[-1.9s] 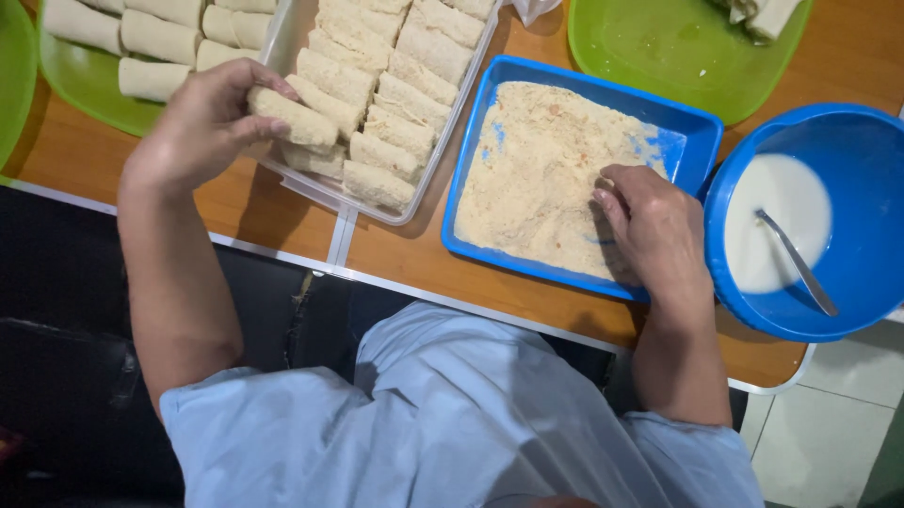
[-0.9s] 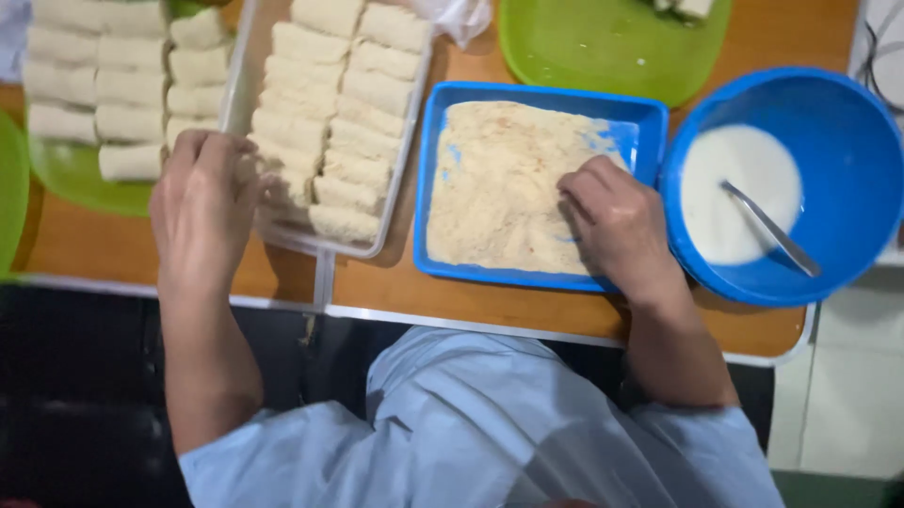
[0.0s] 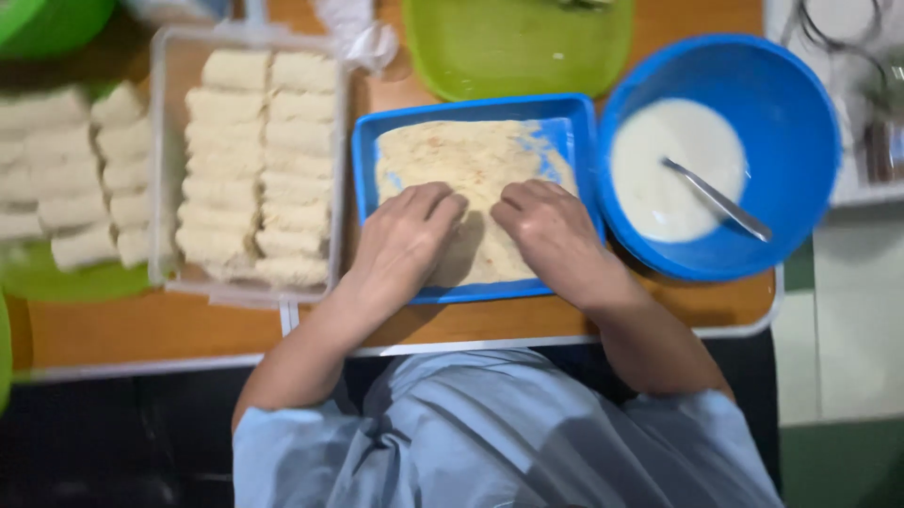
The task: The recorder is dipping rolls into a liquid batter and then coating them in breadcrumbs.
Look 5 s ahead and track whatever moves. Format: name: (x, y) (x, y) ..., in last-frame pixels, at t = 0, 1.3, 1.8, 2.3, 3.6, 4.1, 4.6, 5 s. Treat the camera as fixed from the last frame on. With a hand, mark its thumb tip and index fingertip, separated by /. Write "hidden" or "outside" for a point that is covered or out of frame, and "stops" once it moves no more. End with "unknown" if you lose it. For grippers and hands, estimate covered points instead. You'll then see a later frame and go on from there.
breaded roll: (236, 69) (251, 84) hidden hidden hidden (305, 76) stops
breaded roll: (226, 107) (226, 107) (226, 107) (226, 107) hidden hidden (240, 122) (235, 104)
left hand: (451, 227)/(457, 202) (225, 78)/(238, 62) unknown

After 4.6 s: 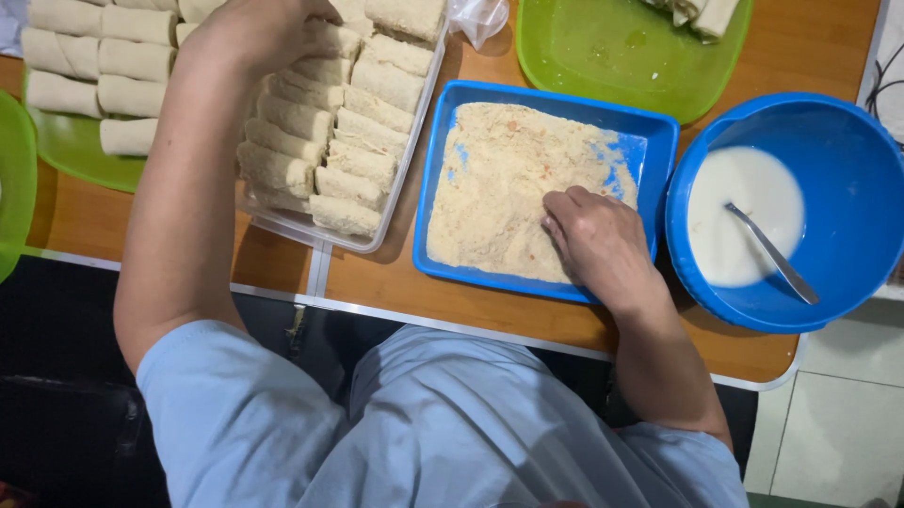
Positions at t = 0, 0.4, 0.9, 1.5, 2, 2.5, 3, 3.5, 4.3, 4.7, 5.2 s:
breaded roll: (329, 40) (336, 18) (404, 37) (395, 39) stops
breaded roll: (319, 69) (319, 69) (319, 69) (319, 69) (312, 66) (321, 60) (392, 77) (394, 69) (383, 81) stops
breaded roll: (307, 92) (307, 92) (307, 92) (307, 92) (307, 92) (307, 92) hidden hidden (296, 71) (367, 130) (364, 117)
left hand: (332, 45)/(332, 17) (331, 9)/(329, 22) (396, 40)/(388, 11) (306, 32)/(313, 29) (308, 66)/(306, 43) (311, 60)/(312, 40) (377, 83)/(380, 55) (376, 64)/(365, 39) (291, 72)/(284, 44) (358, 126)/(368, 100) (313, 89)/(319, 59)

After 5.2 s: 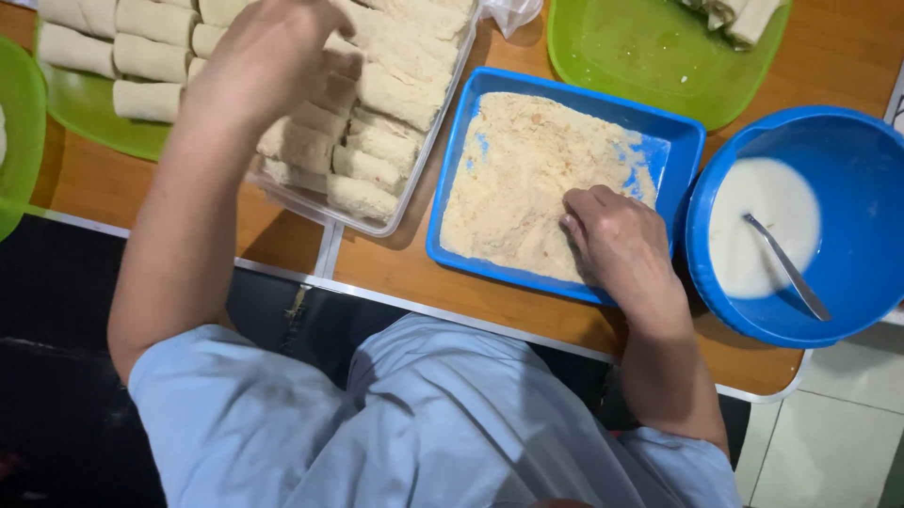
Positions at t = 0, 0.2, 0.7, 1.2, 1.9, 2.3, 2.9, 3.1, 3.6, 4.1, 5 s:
breaded roll: (297, 145) (297, 145) (297, 145) (297, 145) (297, 145) (297, 145) (297, 145) (297, 145) (302, 151) (371, 174) (375, 157)
breaded roll: (328, 92) (332, 90) (324, 70) (315, 80) (394, 129) (389, 143) (391, 126) stops
left hand: (337, 63)/(347, 32) (325, 92)/(341, 63) (321, 66)/(321, 46) (309, 76)/(304, 52) (385, 125)/(391, 101) (381, 130)/(390, 112) (381, 109)/(374, 88) (323, 123)/(327, 87) (300, 161)/(297, 129) (357, 184)/(375, 155) (288, 109)/(307, 87)

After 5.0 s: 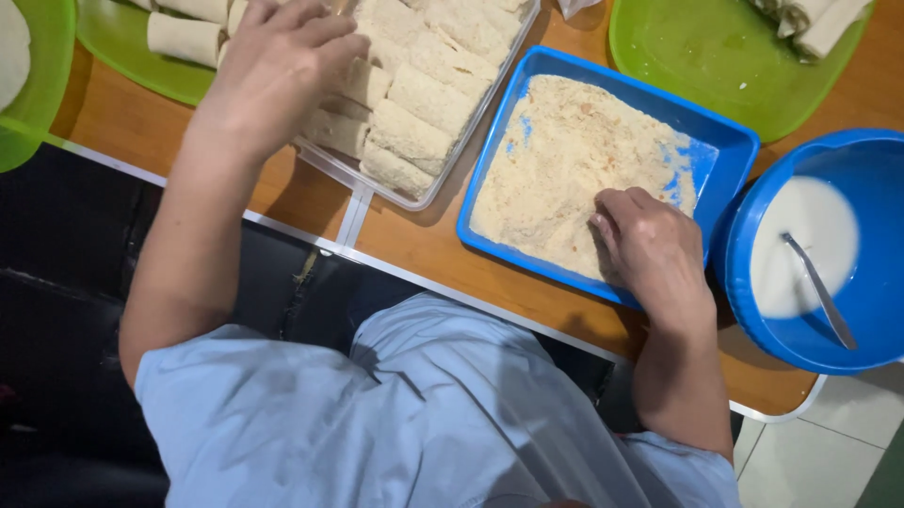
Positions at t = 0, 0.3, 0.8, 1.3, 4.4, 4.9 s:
breaded roll: (362, 82) (354, 80) (394, 165) (401, 170) (470, 159) (470, 159)
metal fork: (818, 288) (818, 288) (818, 288) (818, 288) (828, 291) (882, 285)
left hand: (324, 69)/(347, 48) (331, 78)/(331, 53) (377, 173)/(388, 138) (384, 179)/(395, 148) (806, 212)/(848, 193) unknown
right hand: (595, 219)/(601, 210) (597, 217)/(600, 206) (599, 217)/(603, 206) (600, 218)/(605, 207) (819, 318)/(814, 289) (879, 328)/(871, 300)

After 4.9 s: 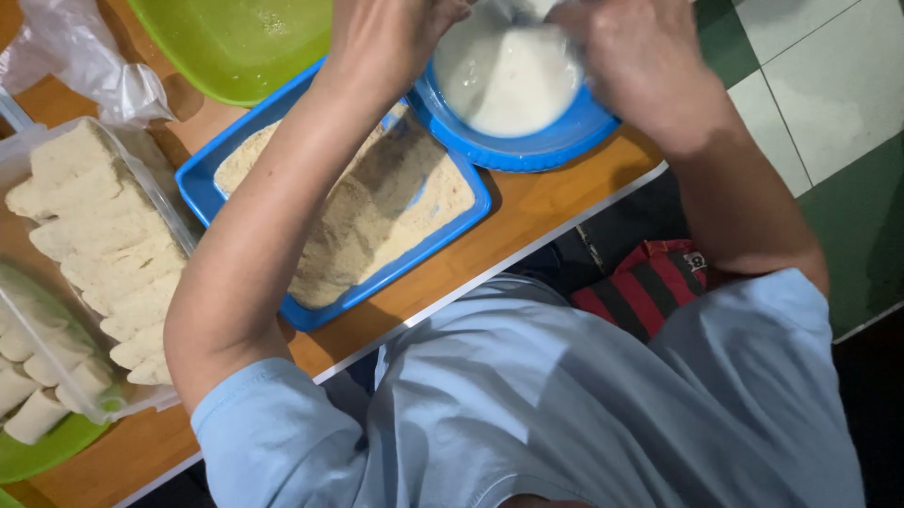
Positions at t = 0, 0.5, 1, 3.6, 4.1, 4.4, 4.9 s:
plain unbreaded roll: outside outside outside hidden hidden hidden (462, 105)
metal fork: (540, 20) (545, 24) (538, 26) (587, 9) (570, 3) (555, 30) (532, 93)
right hand: (600, 32)/(568, 22) (598, 39)/(573, 24) (585, 31)/(553, 17) (646, 16)/(638, 10) (632, 8)/outside (606, 18)/(591, 19) (583, 104)/(569, 92)

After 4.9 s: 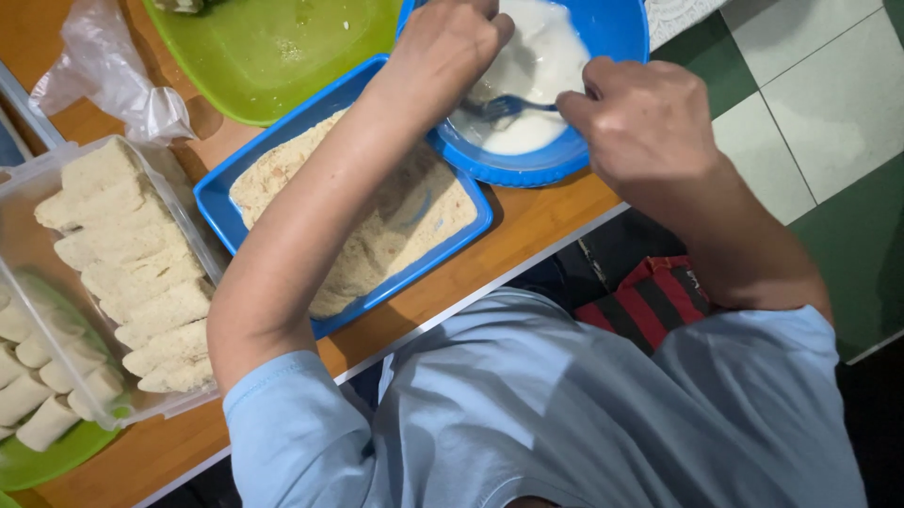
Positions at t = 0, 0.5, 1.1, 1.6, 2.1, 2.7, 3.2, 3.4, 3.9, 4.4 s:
plain unbreaded roll: (472, 119) (501, 72) (479, 117) (497, 65) (505, 72) (474, 113) (489, 128) (486, 126) (506, 85) (510, 78)
metal fork: (540, 107) (576, 22) (551, 86) (540, 87) (581, 31) (538, 92) (553, 105) (553, 99) (576, 64) (570, 58)
left hand: (479, 45)/(491, 31) (463, 24)/(480, 15) (483, 37)/(487, 28) (477, 35)/(483, 30) (475, 30)/(481, 25) (461, 55)/(470, 49) (465, 83)/(473, 79) (472, 78)/(476, 77) (495, 47)/(494, 44) (497, 44)/(495, 37)
right hand: (589, 118)/(575, 106) (650, 51)/(624, 29) (611, 76)/(592, 74) (580, 111)/(574, 86) (640, 28)/(627, 15) (580, 87)/(562, 85) (595, 99)/(580, 95) (604, 86)/(586, 85) (631, 75)/(610, 65) (624, 66)/(608, 63)

